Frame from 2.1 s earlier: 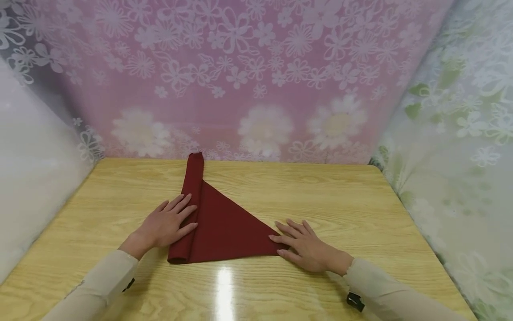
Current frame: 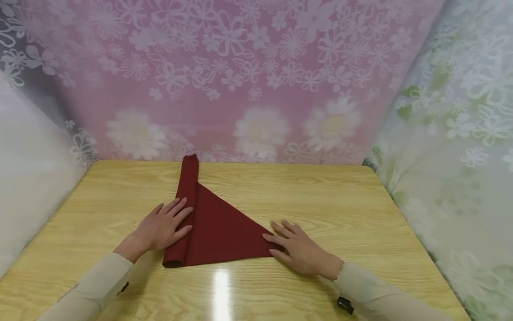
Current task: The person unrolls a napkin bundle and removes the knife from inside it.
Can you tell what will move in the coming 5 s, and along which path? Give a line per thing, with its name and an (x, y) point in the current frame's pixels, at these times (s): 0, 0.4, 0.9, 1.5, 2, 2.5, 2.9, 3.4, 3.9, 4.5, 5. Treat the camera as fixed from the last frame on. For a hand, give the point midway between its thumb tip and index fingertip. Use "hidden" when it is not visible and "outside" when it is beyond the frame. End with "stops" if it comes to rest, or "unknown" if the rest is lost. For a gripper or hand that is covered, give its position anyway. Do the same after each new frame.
dark red cloth napkin: (214, 226) (214, 226) (214, 227) (213, 227) (213, 226) (213, 227) (211, 227) (209, 226) (206, 226) stops
left hand: (198, 218) (206, 217) (205, 217) (201, 217) (201, 218) (199, 218) (193, 217) (187, 212) (182, 213) (186, 217) (185, 218)

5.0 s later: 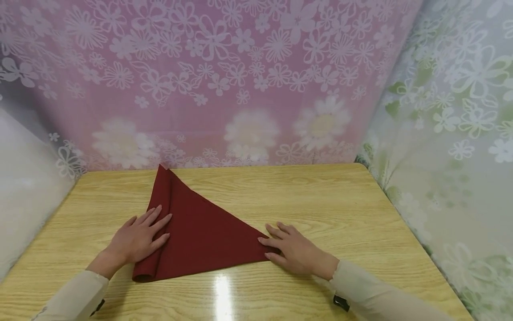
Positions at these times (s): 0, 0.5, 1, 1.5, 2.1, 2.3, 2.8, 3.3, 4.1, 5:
left hand: (177, 226) (177, 229) (175, 230) (176, 227) (175, 227) (175, 227) (174, 226) (167, 223) (158, 227) unknown

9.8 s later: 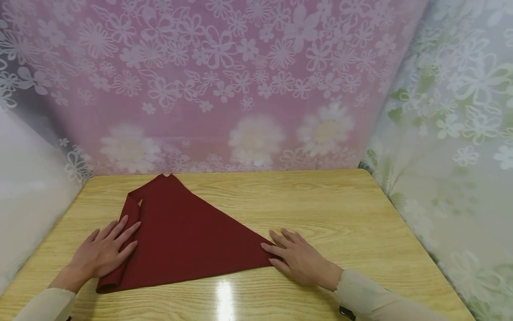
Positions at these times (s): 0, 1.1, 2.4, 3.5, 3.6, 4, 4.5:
gold knife: (140, 203) (141, 204) (140, 203) (123, 210) stops

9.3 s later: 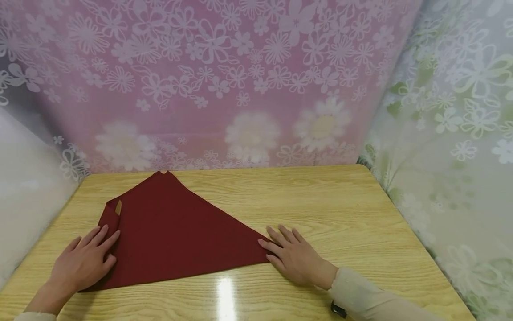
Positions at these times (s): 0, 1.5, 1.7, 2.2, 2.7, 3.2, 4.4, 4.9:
dark red cloth napkin: (180, 235) (211, 233) (220, 233) stops
gold knife: (119, 208) (155, 201) (164, 201) (171, 200) stops
left hand: (124, 244) (163, 236) (172, 236) (180, 236) (179, 235) stops
right hand: (269, 248) (307, 251) (317, 250) (324, 249) (315, 245) stops

